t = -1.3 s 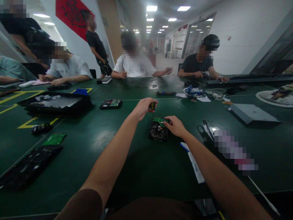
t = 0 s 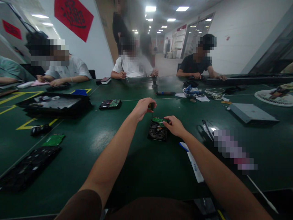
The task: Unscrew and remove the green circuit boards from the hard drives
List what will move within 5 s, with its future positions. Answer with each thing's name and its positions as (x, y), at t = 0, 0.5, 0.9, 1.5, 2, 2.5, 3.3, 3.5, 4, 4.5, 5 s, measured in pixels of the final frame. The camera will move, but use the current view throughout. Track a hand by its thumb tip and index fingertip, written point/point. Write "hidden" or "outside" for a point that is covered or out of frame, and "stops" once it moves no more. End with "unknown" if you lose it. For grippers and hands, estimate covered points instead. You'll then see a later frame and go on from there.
left hand: (154, 101)/(155, 103) (154, 100)/(155, 102) (155, 100)/(157, 102) (156, 101)/(159, 104) (156, 101)/(158, 104) (158, 100)/(157, 105) (153, 102)/(156, 94) (159, 106)/(157, 99) (157, 105)/(159, 95) (153, 104)/(155, 96) (160, 104)/(157, 104)

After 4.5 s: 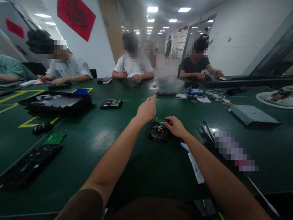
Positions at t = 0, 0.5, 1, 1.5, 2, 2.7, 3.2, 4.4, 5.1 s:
left hand: (154, 105)/(156, 96) (162, 104)/(158, 104) (158, 103)/(157, 102) (159, 106)/(161, 100) (163, 102)/(165, 102) (158, 100)/(158, 104) (157, 99)/(157, 103) (159, 106)/(154, 107) (154, 106)/(161, 96)

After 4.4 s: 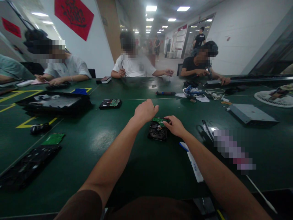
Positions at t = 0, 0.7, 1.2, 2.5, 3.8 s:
black and yellow screwdriver: (153, 108) (154, 106) (151, 104) (153, 103) (167, 112)
left hand: (158, 106)/(153, 106) (154, 105)/(160, 96) (156, 104)/(155, 99) (156, 106)/(159, 96) (168, 111)/(168, 105)
right hand: (164, 122)/(164, 118) (164, 122)/(164, 118) (164, 122)/(164, 118) (164, 122)/(165, 117) (166, 117)/(166, 109)

